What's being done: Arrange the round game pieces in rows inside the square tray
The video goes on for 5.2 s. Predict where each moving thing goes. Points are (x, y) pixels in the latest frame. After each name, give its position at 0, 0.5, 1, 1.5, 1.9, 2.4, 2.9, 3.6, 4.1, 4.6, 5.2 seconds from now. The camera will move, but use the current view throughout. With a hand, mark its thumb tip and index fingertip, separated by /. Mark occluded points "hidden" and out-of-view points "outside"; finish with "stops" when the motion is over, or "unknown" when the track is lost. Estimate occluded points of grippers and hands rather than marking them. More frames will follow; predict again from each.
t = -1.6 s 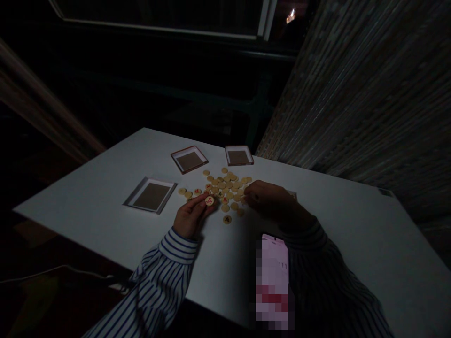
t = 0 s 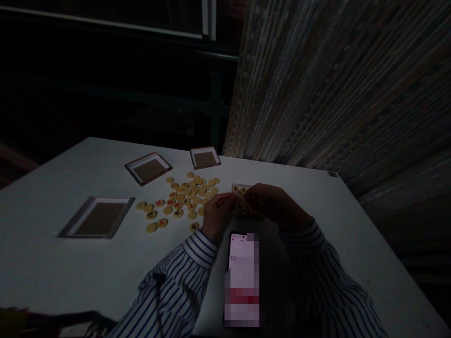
left hand: (236, 197)/(235, 195) (235, 202)/(237, 197) (233, 202)/(236, 200) (231, 206)/(233, 198) (232, 208)/(235, 200) stops
right hand: (248, 200)/(246, 198) (241, 206)/(236, 199) (242, 207)/(239, 201) (247, 206)/(244, 198) (245, 207)/(244, 199) (244, 207)/(245, 206) (244, 208)/(244, 208) (243, 209)/(243, 206) (243, 210)/(242, 209) (248, 208)/(246, 203) (263, 206)/(259, 202)

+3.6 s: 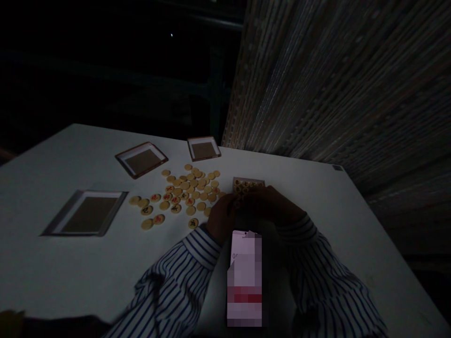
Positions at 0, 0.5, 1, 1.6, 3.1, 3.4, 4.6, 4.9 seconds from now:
left hand: (235, 204)/(239, 196) (235, 205)/(238, 197) (235, 205)/(238, 197) (233, 206)/(237, 197) (184, 189)/(185, 184) (175, 186)/(177, 181) (194, 199)/(197, 194) (197, 204)/(201, 196)
right hand: (246, 205)/(245, 202) (245, 206)/(245, 204) (251, 204)/(249, 198) (266, 202)/(262, 197) (260, 190)/(258, 194) (238, 200)/(237, 200) (212, 210)/(211, 211) (212, 205)/(208, 203)

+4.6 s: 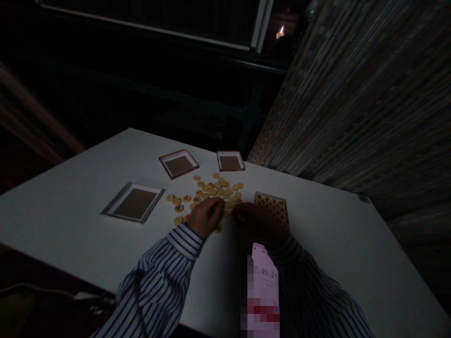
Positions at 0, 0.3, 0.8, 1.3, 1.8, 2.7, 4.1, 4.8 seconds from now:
round wooden game piece: hidden (232, 206) (232, 207) (234, 206) (237, 205) (257, 203) hidden hidden
round wooden game piece: hidden hidden (222, 214) (225, 214) (230, 209) (229, 209) (258, 207) (258, 207)
left hand: (222, 205)/(224, 202) (224, 210)/(228, 204) (229, 215)/(232, 206) (231, 215)/(234, 207) (233, 213)/(232, 207) (233, 212)/(228, 209) (260, 207)/(255, 203) (255, 207)/(256, 207)
right hand: (237, 219)/(235, 219) (238, 213)/(235, 211) (236, 210)/(232, 209) (239, 209)/(233, 208) (242, 208)/(238, 212) (259, 201)/(258, 202) (269, 204)/(264, 200) (261, 211)/(260, 208)

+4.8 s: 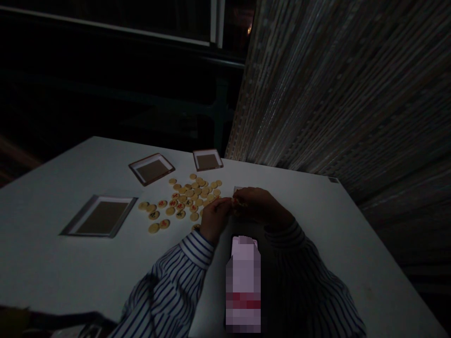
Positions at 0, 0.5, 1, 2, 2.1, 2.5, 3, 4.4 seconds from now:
left hand: (231, 202)/(233, 202) (229, 206)/(231, 204) (230, 208)/(232, 205) (232, 210)/(234, 207) (232, 210)/(234, 207) (232, 210)/(234, 208) (215, 217)/(217, 213) (196, 220)/(193, 215)

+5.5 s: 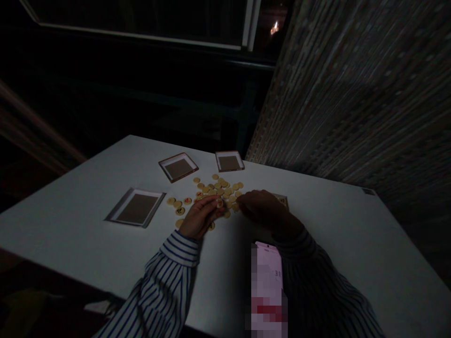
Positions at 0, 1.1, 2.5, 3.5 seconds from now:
round wooden piece with red character: (220, 203) (221, 206) (255, 204) hidden
round wooden game piece: (238, 200) (243, 198) (260, 198) hidden
left hand: (218, 202)/(219, 198) (228, 208)/(223, 201) (256, 207)/(254, 202) (252, 211)/(254, 206)
right hand: (243, 206)/(240, 206) (247, 201)/(243, 198) (265, 203)/(260, 199) (266, 203)/(265, 201)

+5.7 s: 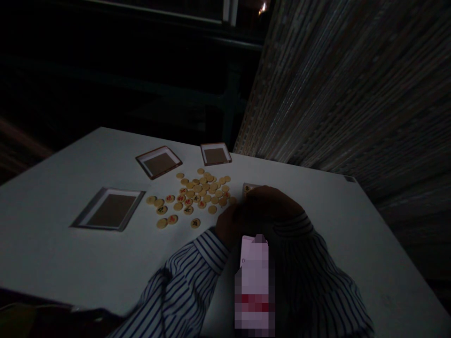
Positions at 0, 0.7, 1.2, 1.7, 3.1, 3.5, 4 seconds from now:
left hand: (244, 212)/(245, 206) (248, 214)/(251, 205) (247, 211)/(248, 208) (247, 211)/(249, 209) (226, 193)/(229, 191) (225, 193)/(229, 193) (225, 196)/(230, 194)

